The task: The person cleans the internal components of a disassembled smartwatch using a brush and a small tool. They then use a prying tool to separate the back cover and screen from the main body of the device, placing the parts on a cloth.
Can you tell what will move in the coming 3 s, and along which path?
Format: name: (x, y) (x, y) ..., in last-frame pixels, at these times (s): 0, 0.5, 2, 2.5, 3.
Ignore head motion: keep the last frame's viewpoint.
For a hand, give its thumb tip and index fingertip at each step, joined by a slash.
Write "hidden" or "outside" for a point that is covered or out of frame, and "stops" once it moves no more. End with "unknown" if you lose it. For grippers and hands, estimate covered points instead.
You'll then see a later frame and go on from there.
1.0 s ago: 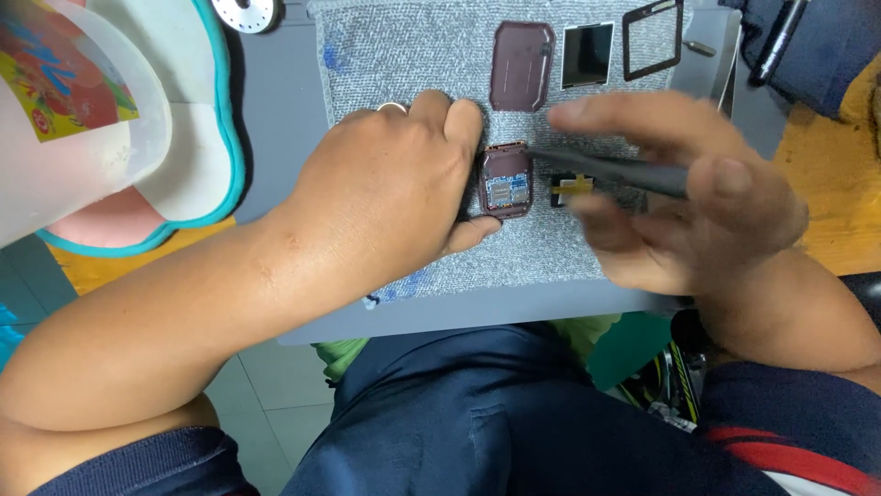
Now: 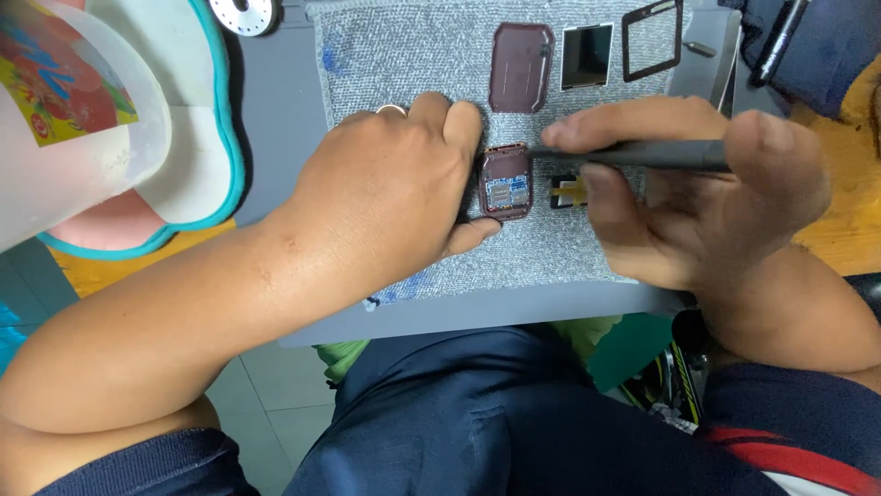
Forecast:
dark gray precision screwdriver: (636, 154) (638, 149) (570, 200) (567, 176) (572, 185)
left hand: (496, 228)/(438, 154) (499, 230)/(438, 153) (508, 175)/(440, 147) stops
right hand: (598, 182)/(746, 141) (581, 176)/(754, 138) (538, 211)/(619, 230) (538, 194)/(629, 208) (544, 204)/(591, 161)

